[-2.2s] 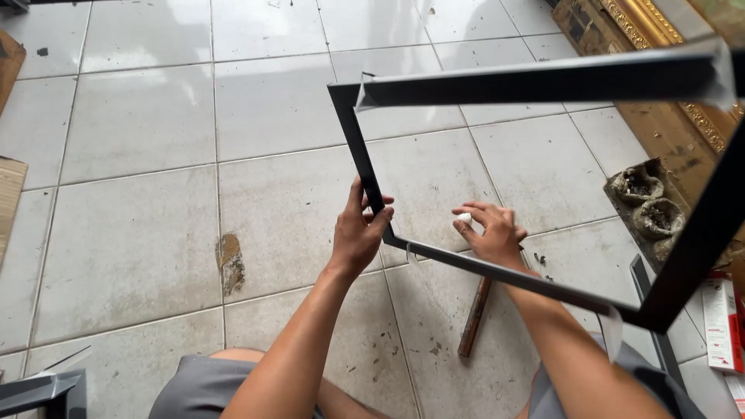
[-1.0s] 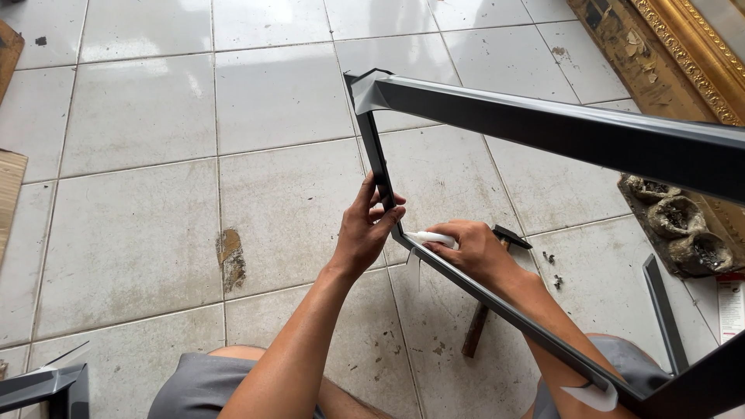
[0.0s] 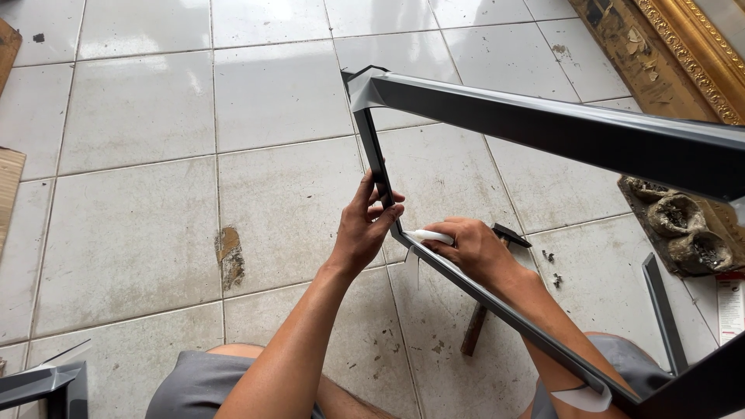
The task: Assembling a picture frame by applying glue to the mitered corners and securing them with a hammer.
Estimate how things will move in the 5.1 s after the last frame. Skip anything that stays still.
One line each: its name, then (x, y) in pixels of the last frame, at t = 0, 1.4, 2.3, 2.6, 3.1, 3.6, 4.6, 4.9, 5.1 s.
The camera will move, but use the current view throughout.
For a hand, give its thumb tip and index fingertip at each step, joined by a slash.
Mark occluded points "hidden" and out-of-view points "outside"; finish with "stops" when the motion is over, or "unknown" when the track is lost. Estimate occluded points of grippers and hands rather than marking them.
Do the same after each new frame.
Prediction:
black picture frame: (536, 209) (534, 216) (475, 80) (441, 99) (432, 110) (425, 115) (397, 145) stops
small white glue bottle: (431, 236) (456, 211) hidden hidden hidden hidden (465, 220) stops
left hand: (399, 207)/(377, 161) (397, 205)/(376, 161) (397, 193)/(380, 188) (413, 201)/(393, 190) (412, 201)/(389, 198) (411, 199)/(387, 198) (401, 198)/(379, 195) (396, 201)/(374, 199) (396, 200)/(374, 198)
right hand: (427, 241)/(420, 231) (451, 218)/(451, 205) (437, 217)/(424, 209) (451, 207)/(433, 206) (447, 203)/(429, 212) (446, 203)/(430, 212) (431, 207)/(417, 215) stops

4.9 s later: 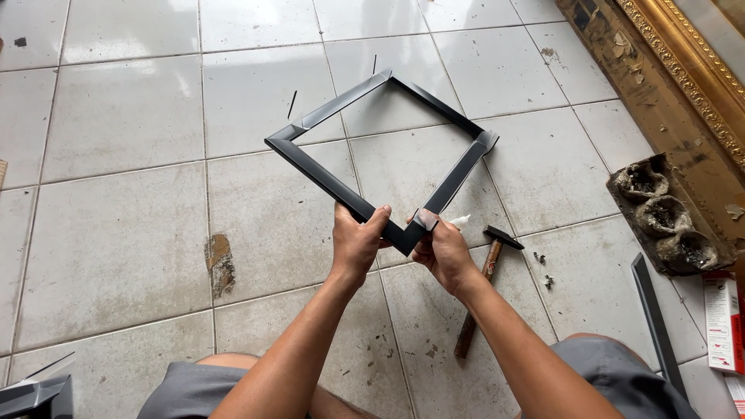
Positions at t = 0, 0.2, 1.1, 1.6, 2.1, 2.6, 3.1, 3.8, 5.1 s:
black picture frame: (385, 155) (386, 152) (389, 153) (382, 148) (356, 141) (356, 140) (357, 141) (360, 141) (229, 146)
left hand: (388, 205)/(366, 204) (387, 204)/(365, 202) (383, 202)/(362, 204) (374, 197)/(354, 198) (361, 191)/(340, 195) (361, 190)/(340, 196) (363, 191)/(341, 196) (362, 193)/(342, 197) (347, 184)/(375, 177)
right hand: (419, 213)/(407, 222) (422, 213)/(406, 219) (414, 215)/(395, 247) (425, 226)/(398, 244) (362, 278)/(374, 240) (371, 267)/(394, 232) (367, 278)/(380, 240) (399, 234)/(383, 242) (457, 242)/(480, 204)

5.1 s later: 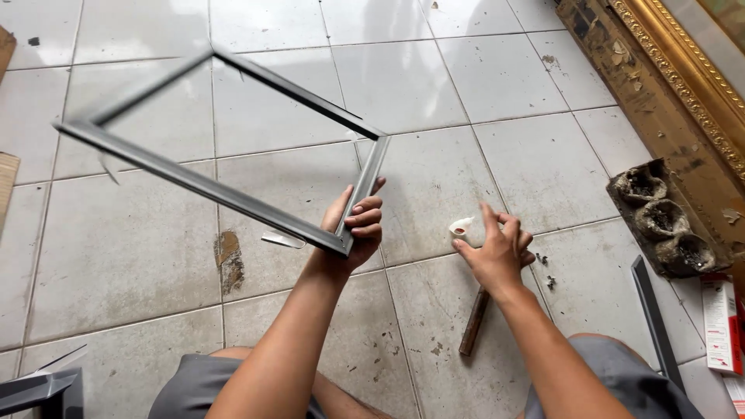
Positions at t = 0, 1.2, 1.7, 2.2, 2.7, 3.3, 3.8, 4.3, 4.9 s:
black picture frame: (239, 145) (269, 141) (267, 138) (268, 137) (266, 130) (325, 105) (392, 117) (343, 121) (335, 143)
small white glue bottle: (461, 227) (383, 258) (383, 259) (383, 257) (389, 252) (459, 227) (458, 227) (458, 227) (527, 190)
left hand: (354, 185)/(381, 179) (367, 185)/(397, 183) (368, 184)/(398, 183) (368, 184)/(400, 181) (371, 185)/(405, 184) (351, 182)/(370, 185) (306, 171)/(322, 180) (275, 182)/(292, 183) (285, 188)/(289, 187)
right hand: (459, 244)/(483, 206) (370, 265)/(367, 262) (372, 264)/(372, 262) (370, 263)/(373, 262) (371, 258)/(377, 256) (452, 235)/(456, 220) (370, 274)/(393, 235) (469, 258)/(494, 239) (519, 195)/(531, 194)

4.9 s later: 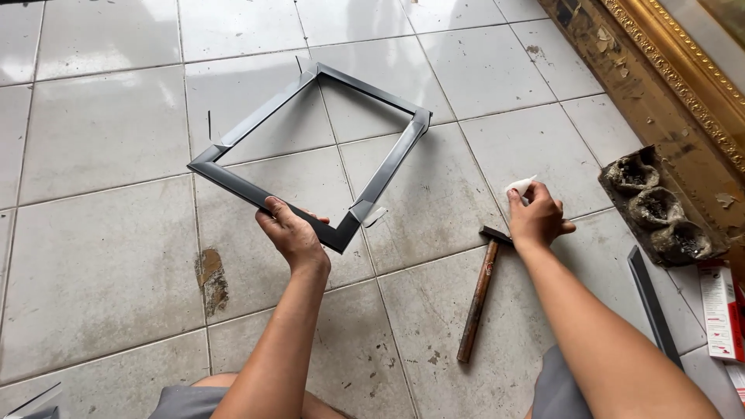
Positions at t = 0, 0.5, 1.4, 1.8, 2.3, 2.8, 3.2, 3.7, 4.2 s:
black picture frame: (318, 151) (318, 149) (339, 134) (450, 107) (371, 139) (353, 141) (348, 142) (343, 150) (375, 138)
left hand: (268, 201)/(273, 199) (269, 200)/(282, 200) (346, 189)/(326, 182) (391, 202)/(391, 169) (370, 198)/(375, 208) (365, 200)/(362, 211) (367, 202)/(365, 215) (363, 213)/(361, 224) (373, 206)/(370, 196)
right hand: (511, 192)/(523, 190) (377, 231)/(407, 200) (386, 275)/(383, 265) (409, 207)/(416, 201) (429, 191)/(413, 191) (383, 260)/(389, 234) (374, 279)/(378, 247) (435, 237)/(423, 239) (430, 215)/(423, 225)

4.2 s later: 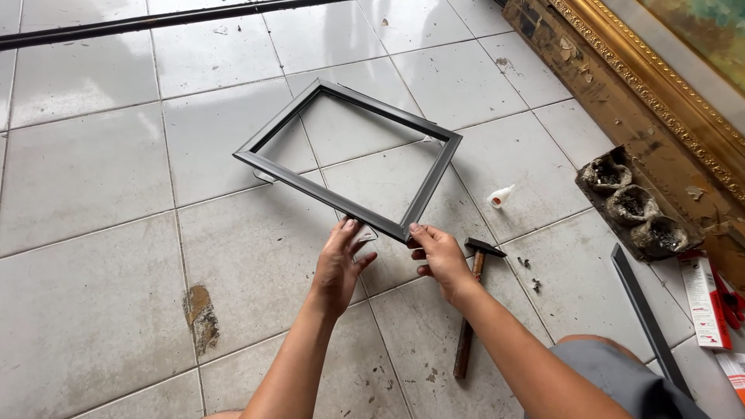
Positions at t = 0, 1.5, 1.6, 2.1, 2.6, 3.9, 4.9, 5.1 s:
black picture frame: (353, 155) (367, 151) (368, 152) stops
left hand: (353, 222)/(351, 213) (403, 254)/(396, 242) (404, 257)/(398, 244) (442, 297)/(434, 347) (541, 345)/(535, 314) (419, 279)/(404, 244) stops
right hand: (412, 225)/(407, 236) (414, 228)/(409, 245) (419, 230)/(413, 245) (548, 250)/(544, 266) (529, 278)/(523, 275) (409, 231)/(403, 206) (442, 248)/(440, 245) (410, 220)/(405, 217)

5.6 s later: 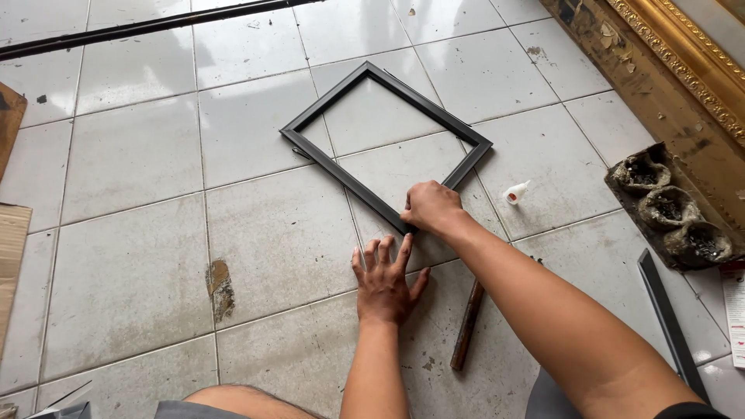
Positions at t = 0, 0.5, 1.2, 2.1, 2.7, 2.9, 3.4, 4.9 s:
wooden-handled hammer: (474, 303) (474, 303) (474, 303) (474, 303) (474, 303) (474, 303) (451, 238) (422, 239)
right hand: (405, 210)/(409, 212) (425, 216)/(417, 212) (414, 220)/(406, 213) (414, 225)/(409, 207) (431, 217)/(430, 212) (468, 267)/(494, 277) (448, 252)/(450, 231) (428, 255)/(416, 221)

